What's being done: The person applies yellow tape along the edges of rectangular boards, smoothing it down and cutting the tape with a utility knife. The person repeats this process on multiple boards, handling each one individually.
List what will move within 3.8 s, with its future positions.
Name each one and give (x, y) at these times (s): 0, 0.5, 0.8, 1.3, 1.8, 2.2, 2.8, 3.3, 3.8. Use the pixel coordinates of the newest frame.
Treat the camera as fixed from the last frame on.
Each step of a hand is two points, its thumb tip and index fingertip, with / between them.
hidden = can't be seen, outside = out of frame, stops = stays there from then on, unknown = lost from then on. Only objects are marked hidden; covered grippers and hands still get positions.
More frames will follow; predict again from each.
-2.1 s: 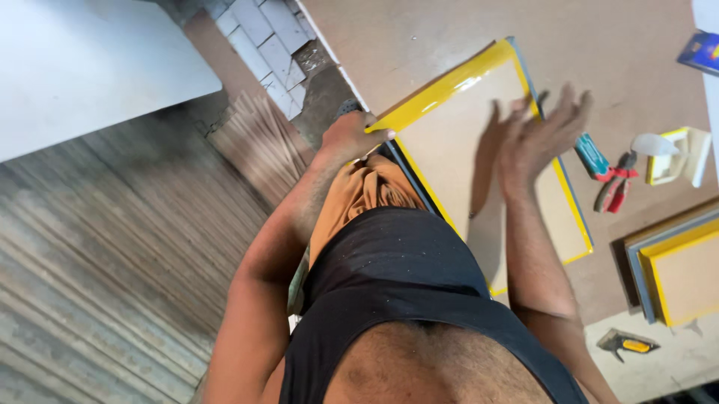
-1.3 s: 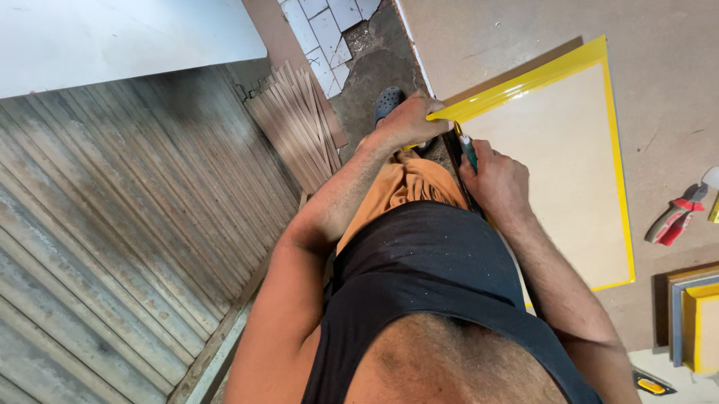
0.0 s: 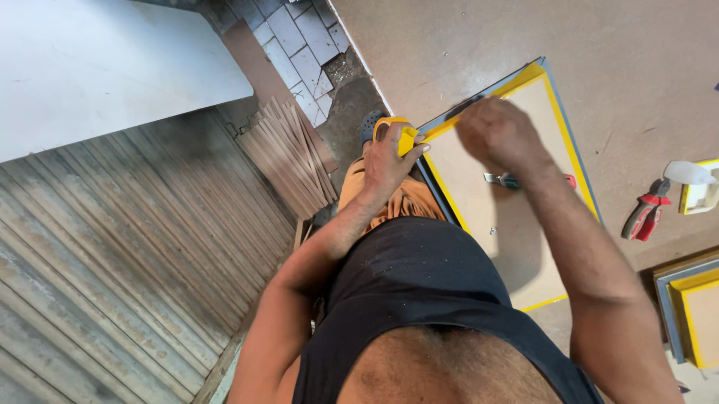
yellow tape roll: (394, 135) (437, 131) (459, 135) (530, 131) (544, 129) (556, 132) (504, 94) (598, 62) (544, 155)
teal and red utility knife: (528, 181) (528, 181) (509, 161) (674, 119) stops
sword display frame with fully yellow-taped backing board: (511, 191) (511, 191) (511, 191) (511, 191) (511, 191) (511, 191) (677, 279) (705, 340) outside
left hand: (427, 147)/(411, 129) (459, 143)/(451, 121) (481, 152)/(468, 129) (545, 145)/(540, 135) (543, 169)/(558, 121) (549, 171)/(567, 124) (522, 115)/(514, 92) (635, 54)/(628, 49) (563, 135)/(561, 137)
right hand: (472, 121)/(469, 119) (469, 157)/(474, 134) (585, 193)/(631, 173) outside outside (643, 383)/outside (569, 279)/(606, 275) (622, 324)/(670, 327) outside

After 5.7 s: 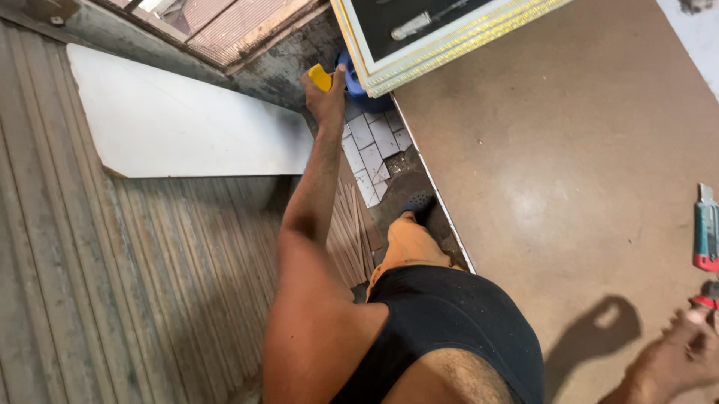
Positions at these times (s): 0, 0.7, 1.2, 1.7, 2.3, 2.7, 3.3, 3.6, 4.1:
yellow tape roll: (321, 79) (399, 175) (397, 119) (468, 184) (468, 187) (453, 237) (441, 230) (422, 187) (431, 195)
sword display frame with grey-edged brown backing board: (433, 22) (520, 61) (576, 193) (567, 300) (560, 298) (553, 300) stops
left hand: (342, 67)/(320, 70) (413, 155)/(413, 161) (410, 114)/(411, 107) (473, 207)/(479, 176) (479, 204)/(485, 189) (447, 252)/(463, 246) (436, 246)/(449, 243) (423, 204)/(423, 196) (435, 214)/(435, 205)
right hand: (678, 296)/(679, 291) (530, 107)/(536, 109) (578, 316)/(616, 292) (518, 341)/(546, 333) (541, 401)/outside (459, 251)/(477, 252) (484, 335)/(481, 341) outside outside

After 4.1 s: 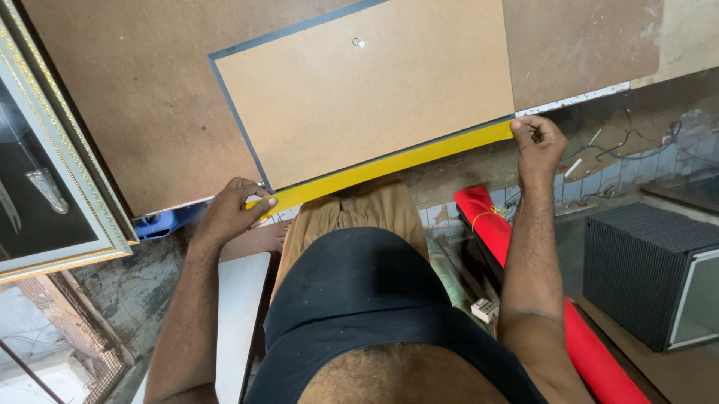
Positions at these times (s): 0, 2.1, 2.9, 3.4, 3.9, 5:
yellow tape roll: (254, 206) (254, 194) (254, 200) (258, 202) (281, 185) (253, 188)
teal and red utility knife: hidden hidden hidden hidden (313, 174) (331, 80)
left hand: (276, 203)/(269, 199) (271, 190)/(269, 192) (271, 194)/(265, 196) (277, 198)/(271, 203) (290, 183)/(291, 184) (266, 188)/(261, 171)

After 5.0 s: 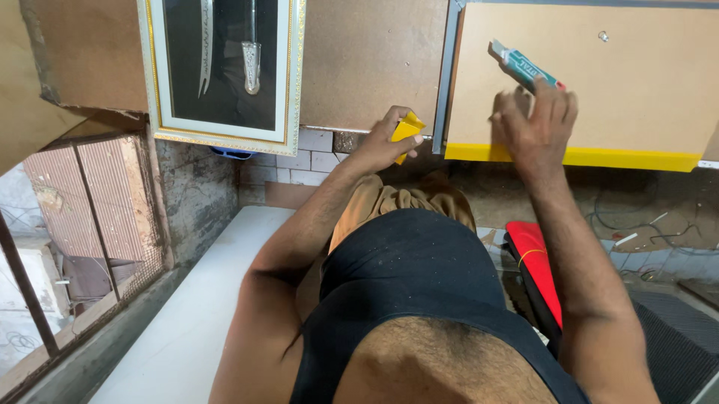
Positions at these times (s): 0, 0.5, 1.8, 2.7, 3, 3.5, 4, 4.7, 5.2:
yellow tape roll: (406, 132) (454, 101) (449, 108) (453, 109) (449, 106) (454, 114) (453, 119) (480, 157) (479, 158)
sword display frame with grey-edged brown backing board: (579, 81) (579, 81) (579, 81) (579, 81) (579, 81) (603, 76) (612, 88) (569, 84) (569, 84)
left hand: (424, 137)/(417, 119) (481, 144)/(479, 115) (473, 143)/(465, 117) (461, 141)/(472, 113) (459, 139)/(465, 113) (456, 138)/(472, 116) (461, 144)/(470, 122) (498, 158)/(484, 139) (512, 152)/(491, 132)
right hand: (496, 116)/(509, 97) (507, 144)/(506, 126) (549, 145)/(556, 120) (499, 132)/(501, 116) (632, 150)/(648, 130) outside (644, 137)/(668, 115) (520, 138)/(518, 115) (505, 139)/(513, 130)

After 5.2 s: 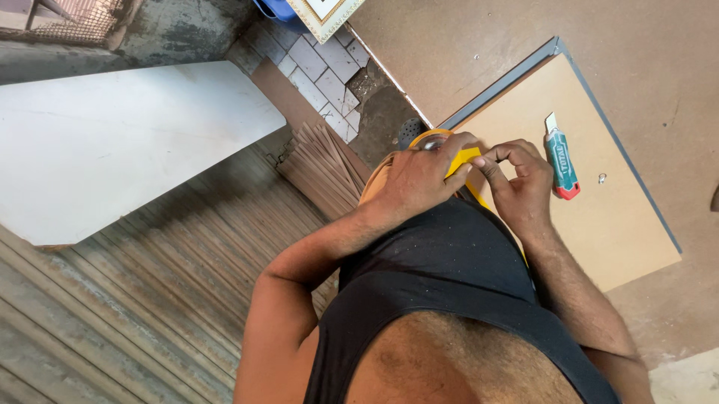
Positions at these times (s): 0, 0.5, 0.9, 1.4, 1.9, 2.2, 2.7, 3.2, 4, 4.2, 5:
yellow tape roll: (445, 155) (426, 163) (425, 155) (427, 156) (425, 159) (425, 161) (422, 166) (431, 164) (373, 165) (400, 158) (416, 155)
teal and red utility knife: (561, 158) (561, 158) (561, 158) (561, 158) (561, 158) (561, 158) (541, 163) (474, 176) (537, 182) (546, 196) (546, 196)
left hand: (471, 172)/(472, 141) (437, 167)/(434, 157) (445, 155)/(438, 154) (447, 156)/(438, 145) (447, 157)/(439, 150) (447, 157)/(439, 154) (445, 157)/(439, 153) (452, 154)/(450, 146) (388, 164)/(380, 152) (419, 166)/(405, 153) (446, 164)/(429, 154)
right hand: (476, 164)/(486, 162) (565, 68)/(572, 64) (557, 74)/(562, 70) (562, 72)/(567, 70) (559, 68)/(572, 59) (471, 136)/(523, 94) (524, 170)/(550, 156) (471, 182)/(481, 175) (503, 176)/(507, 164) (477, 167)/(463, 154) (524, 100)/(523, 100)

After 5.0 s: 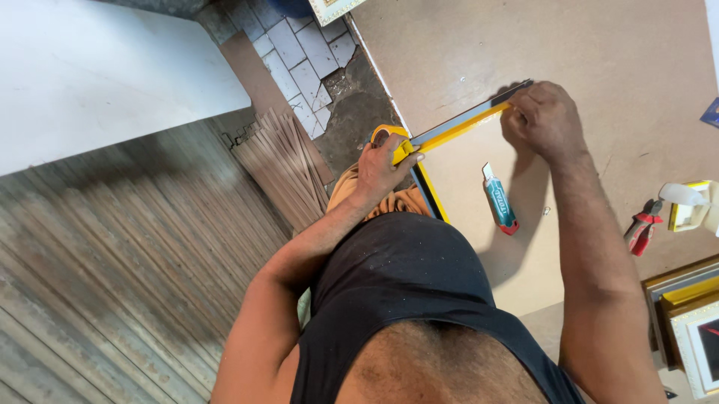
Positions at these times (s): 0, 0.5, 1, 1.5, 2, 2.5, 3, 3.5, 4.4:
yellow tape roll: (392, 144) (412, 154) (474, 120) (586, 193) (570, 201) (588, 217) (619, 249) (639, 297) (574, 175)
left hand: (421, 160)/(406, 146) (429, 167)/(415, 149) (481, 132)/(480, 124) (595, 207)/(594, 198) (578, 214)/(574, 206) (591, 232)/(584, 224) (625, 267)/(619, 258) (636, 317)/(640, 304) (572, 204)/(572, 182)
right hand: (512, 107)/(510, 106) (480, 152)/(504, 131) outside outside outside (661, 324)/(713, 339) outside (639, 313)/(649, 312) (600, 308)/(595, 315)

